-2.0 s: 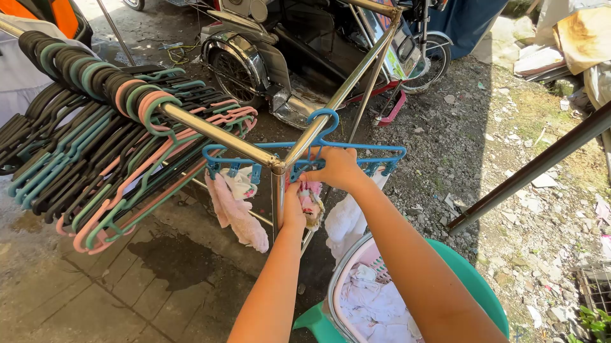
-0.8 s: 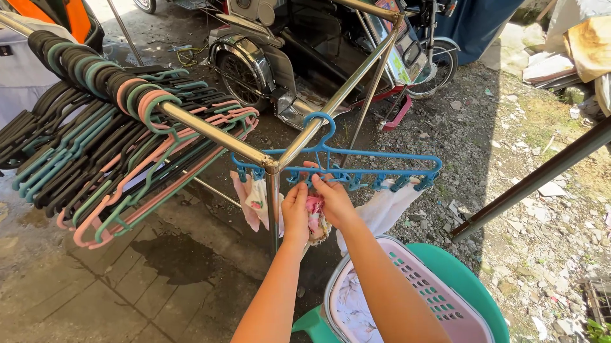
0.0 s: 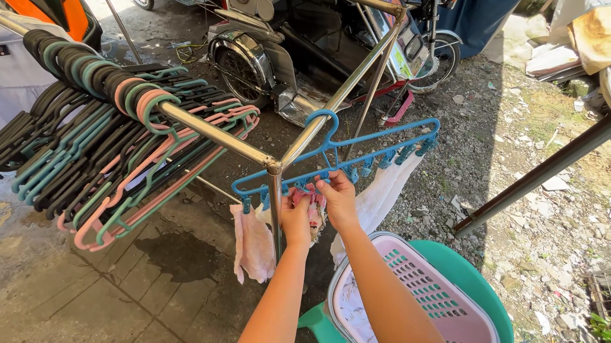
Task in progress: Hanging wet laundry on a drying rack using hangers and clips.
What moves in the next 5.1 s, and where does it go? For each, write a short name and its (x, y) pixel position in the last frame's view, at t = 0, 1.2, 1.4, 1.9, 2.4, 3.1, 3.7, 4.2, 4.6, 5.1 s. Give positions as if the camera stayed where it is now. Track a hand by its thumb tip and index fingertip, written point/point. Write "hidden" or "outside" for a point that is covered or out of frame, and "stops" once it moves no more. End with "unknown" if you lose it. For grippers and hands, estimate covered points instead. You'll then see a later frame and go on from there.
blue clip hanger: (334, 164) (316, 157) (316, 157) (316, 157) (316, 157) (316, 157) (316, 157) (316, 157) (316, 157) (313, 168)
pink patterned cloth: (314, 210) (295, 212) stops
white striped towel: hidden hidden hidden hidden hidden outside (494, 325) (388, 287) (369, 271) (345, 263)
crumpled white garment: (353, 307) (353, 307) (353, 307) (437, 311) (515, 328) (418, 317) (369, 329) stops
left hand: (306, 195)/(302, 189) (339, 249)/(331, 236) (388, 294)/(390, 290) outside/(407, 342) (462, 309)/(454, 299) (409, 328)/(409, 310) (477, 330)/(486, 310) (419, 282)/(417, 249) (384, 255)/(378, 231) (337, 201)/(332, 194)
right hand: (318, 182)/(324, 174) (365, 250)/(369, 235) (424, 299)/(423, 295) outside (471, 334)/(469, 325) outside outside/(516, 320) (442, 266)/(440, 247) (395, 232)/(394, 228) (396, 178)/(384, 163)

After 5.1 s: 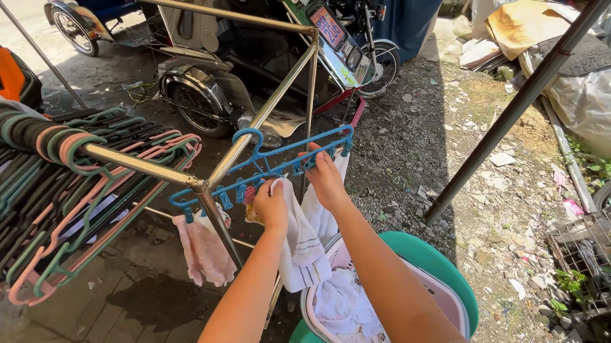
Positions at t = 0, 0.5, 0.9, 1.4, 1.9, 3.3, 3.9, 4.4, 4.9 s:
blue clip hanger: (264, 167) (253, 182) (259, 184) (244, 188) (242, 165) (242, 165) (242, 165) (242, 165) (252, 177)
white striped towel: (299, 238) (283, 221) (302, 222) (301, 231) (301, 241) stops
white washcloth: hidden hidden hidden hidden hidden (406, 320) (379, 286) (285, 266) (275, 280)
left hand: (279, 183)/(275, 179) (278, 196)/(274, 198) (298, 190)/(296, 185) (290, 188)/(292, 185) (302, 241)/(290, 230) (408, 312)/(403, 304) (367, 260)/(361, 245) (286, 236)/(279, 226) (266, 223)/(267, 218)
right hand: (319, 153)/(311, 145) (303, 169)/(297, 161) (309, 166)/(306, 162) (300, 181)/(296, 181) (327, 220)/(323, 209) (418, 328)/(420, 304) (425, 261)/(421, 257) (303, 223)/(300, 218) (285, 204)/(284, 178)

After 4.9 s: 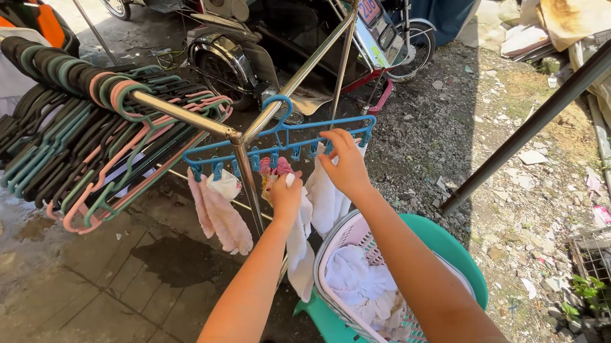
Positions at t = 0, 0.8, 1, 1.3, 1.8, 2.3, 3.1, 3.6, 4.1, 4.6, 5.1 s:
blue clip hanger: (282, 143) (284, 156) (285, 156) (284, 155) (284, 155) (282, 155) (286, 154) (281, 147) stops
white washcloth: (299, 233) (309, 208) (309, 211) (302, 221) (303, 213) (307, 212) (314, 208) (335, 227) stops
small cream cloth: hidden hidden hidden hidden hidden hidden hidden hidden (417, 339) (426, 330) (408, 281)
left hand: (297, 180)/(297, 176) (304, 179)/(301, 175) (306, 176)/(300, 175) (306, 171)/(301, 179) (306, 172)/(304, 169) (307, 162)/(306, 163) (309, 164)/(308, 161) (393, 277)/(396, 268) (405, 342)/(403, 339) (423, 315)/(408, 315) (397, 264)/(405, 263)
right hand: (321, 159)/(323, 134) (318, 165)/(318, 147) (319, 166)/(320, 148) (319, 167)/(321, 149) (322, 164)/(323, 152) (319, 162)/(321, 156) (324, 167)/(323, 143) (435, 257)/(428, 249) outside (439, 334)/(437, 328) (433, 294)/(434, 288)

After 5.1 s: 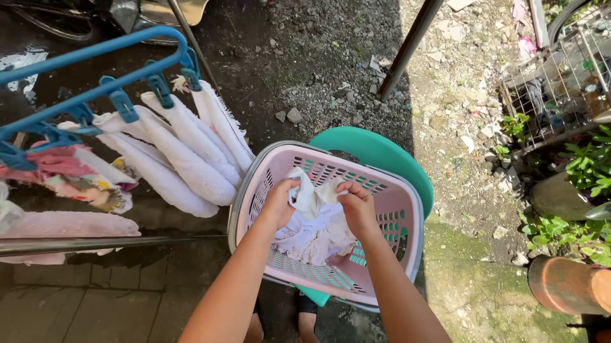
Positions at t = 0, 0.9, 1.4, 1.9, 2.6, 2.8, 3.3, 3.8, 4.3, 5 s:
blue clip hanger: (62, 95) (62, 95) (62, 95) (62, 95) (62, 95) (62, 95) (70, 107) (121, 88) (103, 94) (127, 88)
small cream cloth: (313, 193) outside outside (30, 277) outside outside outside outside outside outside
left hand: (297, 181)/(307, 176) (5, 217)/(75, 192) (142, 219)/(148, 201) (137, 200)/(132, 187) (31, 269)/(26, 263) (31, 228)/(1, 204) (21, 197)/(19, 194) (31, 162)/(25, 161) (14, 178)/(13, 171) (14, 170)/(16, 161)
right hand: (339, 196)/(339, 190) (154, 190)/(154, 171) (153, 173)/(150, 162) (158, 183)/(163, 173) (101, 200)/(98, 188) (35, 203)/(32, 187) outside outside outside outside

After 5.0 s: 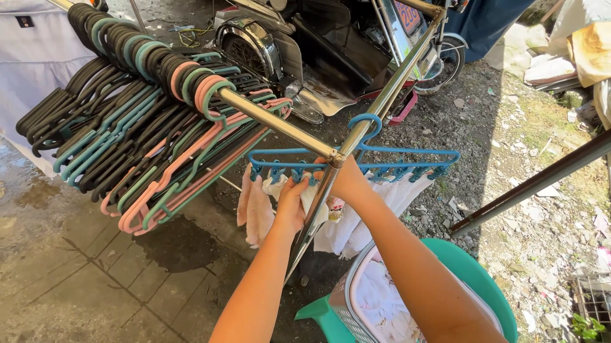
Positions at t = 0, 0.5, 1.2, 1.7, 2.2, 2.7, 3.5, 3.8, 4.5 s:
blue clip hanger: (355, 161) (361, 161) (383, 170) stops
small cream cloth: (312, 202) (314, 204) (334, 195) stops
white hand towel: hidden hidden hidden hidden hidden (445, 320) (443, 296) (468, 287) (398, 243)
crumpled white garment: (380, 295) (380, 295) (380, 295) (375, 289) (409, 294) (413, 317) (408, 308) stops
left hand: (306, 179)/(306, 175) (299, 186)/(299, 179) (434, 291)/(439, 283) (398, 307)/(395, 291) (420, 288)/(424, 282) (425, 314)/(432, 277) (456, 274)/(469, 260) (499, 254)/(520, 248) (409, 223)/(423, 202)
right hand: (317, 177)/(319, 168) (320, 175)/(319, 159) (461, 291)/(457, 284) outside/(430, 339) (442, 331)/(443, 317) (446, 328)/(443, 325) (471, 293)/(473, 284) (480, 271)/(479, 256) (415, 210)/(411, 205)

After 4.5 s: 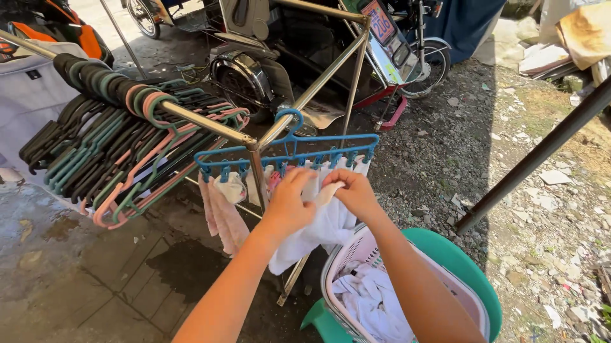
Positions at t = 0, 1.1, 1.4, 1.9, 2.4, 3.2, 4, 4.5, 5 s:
white hand towel: (310, 224) (301, 206) (301, 206) (302, 214) (304, 203) (301, 207) stops
white striped towel: hidden hidden hidden hidden hidden hidden (405, 280) (361, 255) (330, 238)
left hand: (308, 200)/(314, 176) (293, 175)/(295, 175) (291, 175)/(292, 173) (296, 171)/(297, 166) (293, 166)/(296, 161) (384, 242)/(388, 233) (414, 270)/(409, 264) (344, 216)/(343, 210) (316, 224)/(315, 218)
right hand: (330, 190)/(326, 186) (299, 163)/(297, 150) (302, 160)/(301, 154) (307, 159)/(306, 154) (307, 161)/(308, 154) (393, 233)/(386, 212) (404, 287)/(411, 269) (392, 230)/(394, 223) (321, 221)/(323, 218)

